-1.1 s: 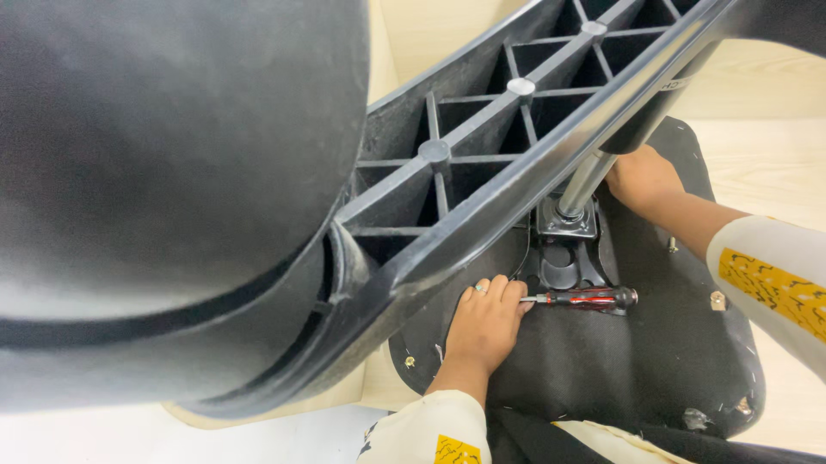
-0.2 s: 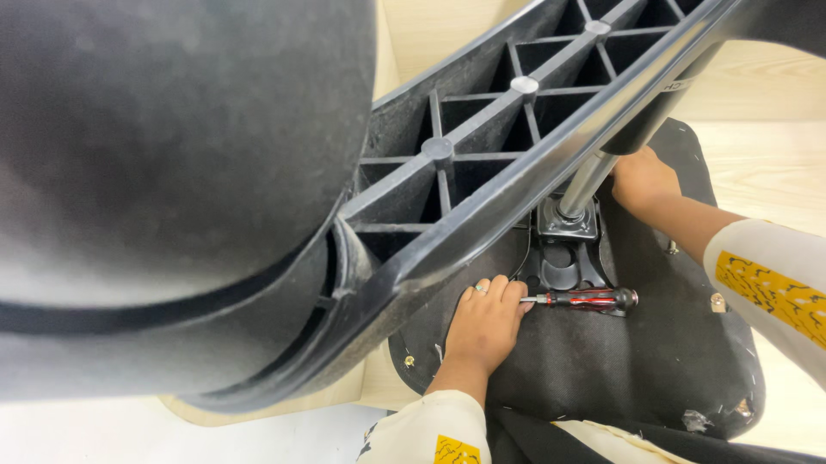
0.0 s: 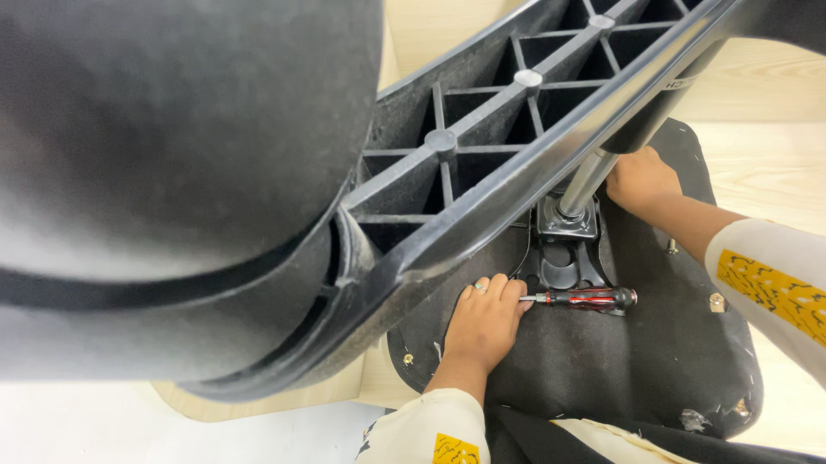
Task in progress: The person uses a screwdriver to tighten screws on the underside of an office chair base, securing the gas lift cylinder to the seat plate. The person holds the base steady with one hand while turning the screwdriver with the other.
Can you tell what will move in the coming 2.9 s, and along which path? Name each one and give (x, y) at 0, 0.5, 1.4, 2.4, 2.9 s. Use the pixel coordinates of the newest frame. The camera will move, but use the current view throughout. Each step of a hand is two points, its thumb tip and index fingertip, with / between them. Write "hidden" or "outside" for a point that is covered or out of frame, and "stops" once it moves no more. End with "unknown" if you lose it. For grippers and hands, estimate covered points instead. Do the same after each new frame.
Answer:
right hand: (613, 172)/(609, 163) (616, 167)/(610, 159) (616, 161)/(614, 159) (635, 179)/(632, 175) (629, 209)/(631, 203)

